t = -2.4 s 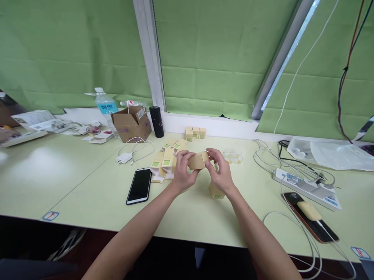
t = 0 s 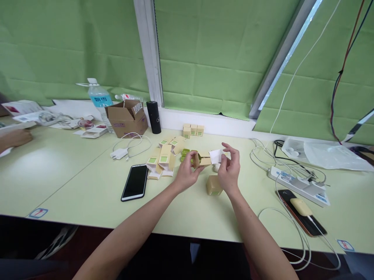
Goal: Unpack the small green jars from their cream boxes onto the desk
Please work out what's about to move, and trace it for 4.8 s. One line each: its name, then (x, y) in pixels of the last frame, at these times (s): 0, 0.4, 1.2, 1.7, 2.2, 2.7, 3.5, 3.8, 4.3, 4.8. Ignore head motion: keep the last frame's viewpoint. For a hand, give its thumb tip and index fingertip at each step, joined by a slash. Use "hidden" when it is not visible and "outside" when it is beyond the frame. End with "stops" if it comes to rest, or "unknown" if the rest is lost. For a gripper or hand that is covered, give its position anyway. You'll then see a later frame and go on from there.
cream cardboard box: (202, 159) (203, 160) (198, 161) (193, 155) (188, 149) (191, 151) (209, 152) (207, 154) (199, 150) (209, 150)
small green jar base: hidden hidden hidden (212, 155) (197, 169) (200, 176) stops
clear plastic jar cover: hidden hidden hidden (206, 158) (197, 174) (199, 181) stops
left hand: (203, 166)/(198, 154) (201, 166)/(203, 157) (195, 164)/(205, 153) (189, 160)/(196, 147) (188, 154)/(182, 140) (194, 156)/(185, 141) (201, 163)/(196, 146) (199, 159)/(201, 149) (195, 161)/(195, 151) (201, 165)/(196, 148)
right hand: (224, 156)/(222, 152) (218, 161)/(209, 158) (207, 161)/(206, 162) (217, 154)/(219, 160) (203, 166)/(202, 168) (204, 165)/(203, 165) (216, 154)/(209, 154) (213, 157)/(208, 156) (206, 159)/(207, 148) (212, 156)/(210, 150)

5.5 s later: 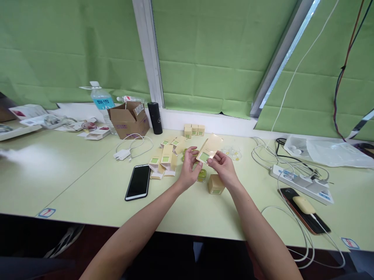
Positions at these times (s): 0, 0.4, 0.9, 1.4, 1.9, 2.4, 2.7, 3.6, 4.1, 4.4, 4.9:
cream cardboard box: (209, 151) (209, 152) (214, 149) (210, 150) (208, 154) (208, 157) (206, 154) (169, 141) (172, 141) stops
left hand: (204, 162)/(197, 149) (205, 167)/(199, 152) (205, 162)/(198, 150) (201, 160)/(200, 151) (210, 166)/(201, 150) (204, 158)/(202, 163) (202, 156)/(201, 159) (167, 138)/(161, 140) unknown
right hand: (207, 159)/(208, 151) (208, 158)/(210, 153) (213, 154)/(217, 152) (210, 155)/(211, 153) (210, 156)/(211, 155) (209, 158)/(211, 156) (209, 157)/(212, 164) (211, 158)/(210, 156) (212, 158)/(210, 156) stops

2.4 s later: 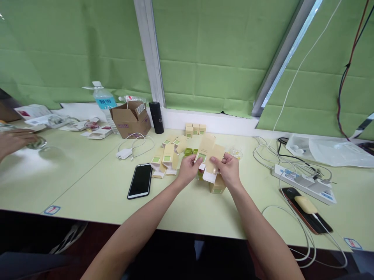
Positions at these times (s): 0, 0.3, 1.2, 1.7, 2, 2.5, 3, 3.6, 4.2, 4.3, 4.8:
cream cardboard box: (209, 156) (207, 153) (170, 140) (173, 140) (175, 140) stops
small green jar base: (203, 173) (203, 173) (203, 173) (203, 173) (203, 173) (203, 173) (204, 173) (201, 159) (215, 156) (217, 155) (213, 160)
clear plastic jar cover: (202, 179) (202, 179) (202, 179) (202, 179) (202, 179) (202, 179) (203, 178) (197, 163) (203, 163) (203, 162) (201, 170)
left hand: (205, 157)/(203, 162) (203, 155)/(202, 159) (168, 137)/(162, 140) unknown
right hand: (210, 157)/(212, 155) (210, 157)/(213, 163) (212, 157)/(211, 155) (213, 157)/(211, 155) (213, 158)/(211, 155) (215, 158)/(212, 157) (214, 186)/(210, 170) (204, 159)/(201, 158) (217, 151)/(217, 154) (220, 149)/(220, 153) (212, 153)/(215, 159)

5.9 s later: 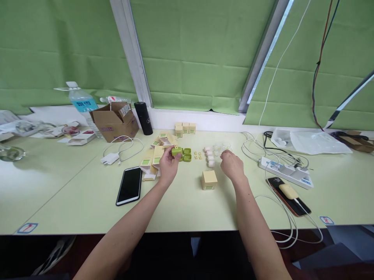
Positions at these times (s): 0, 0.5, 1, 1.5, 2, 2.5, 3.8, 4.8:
small green jar base: (177, 152) (183, 156) (185, 160) (188, 158) (190, 157) hidden (183, 156) (186, 157)
white egg-shaped piece: hidden (187, 159) (191, 160) (193, 160) (193, 161) (192, 161) (207, 154) (214, 167)
left hand: (181, 152)/(175, 146) (187, 155)/(182, 154) (183, 155)/(191, 159) (189, 161)/(193, 154) (188, 159)/(193, 154) (188, 160)/(192, 155) (186, 160)/(184, 150) (188, 162)/(187, 152)
right hand: (226, 160)/(220, 160) (212, 153)/(209, 152) (194, 162)/(189, 157) (193, 164)/(191, 157) (192, 164)/(191, 157) (192, 164)/(189, 155) (208, 156)/(206, 152) (221, 171)/(216, 164)

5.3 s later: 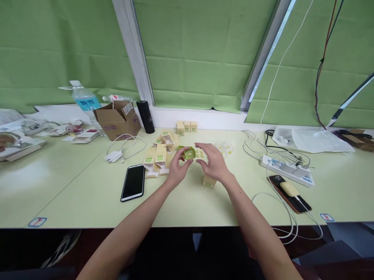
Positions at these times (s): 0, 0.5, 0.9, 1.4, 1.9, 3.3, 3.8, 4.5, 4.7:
small green jar base: (189, 154) (196, 157) (194, 161) (194, 161) (194, 160) (179, 155) (181, 160) hidden hidden
left hand: (192, 159)/(189, 149) (188, 156)/(193, 159) (195, 159)/(196, 163) (195, 159)/(194, 166) (189, 156)/(197, 158) (185, 154)/(180, 151) (188, 163)/(181, 165) (187, 159)/(180, 158) (192, 166)/(193, 163)
right hand: (199, 159)/(194, 147) (195, 163)/(194, 152) (194, 166)/(194, 156) (194, 167)/(195, 156) (193, 165)/(192, 154) (203, 158)/(200, 159) (216, 148)/(214, 150) (221, 152)/(219, 153) (222, 151)/(219, 152)

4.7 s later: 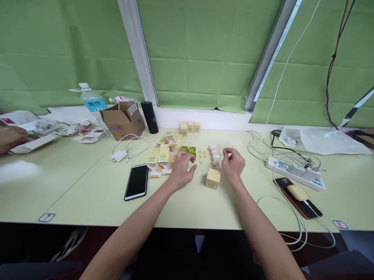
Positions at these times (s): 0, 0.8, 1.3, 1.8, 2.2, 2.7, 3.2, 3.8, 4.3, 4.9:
cream cardboard box: (213, 179) (200, 184) (198, 184) (197, 184) (197, 175) (192, 157) (193, 156) (187, 156) (190, 160) (191, 158)
left hand: (195, 166)/(196, 163) (192, 190)/(200, 178) (189, 191)/(196, 178) (191, 191)/(196, 178) (195, 178)/(196, 167) (188, 153)/(190, 153) (196, 163)/(190, 150) (191, 162)/(189, 150) (188, 163)/(196, 155) (194, 165)/(190, 152)
right hand: (226, 151)/(223, 152) (228, 150)/(225, 149) (222, 172)/(220, 168) (222, 172)/(220, 166) (227, 167)/(224, 161) (197, 159)/(199, 148) (196, 163)/(201, 149) (201, 157)/(204, 149) (198, 163)/(201, 150) (212, 153)/(215, 146)

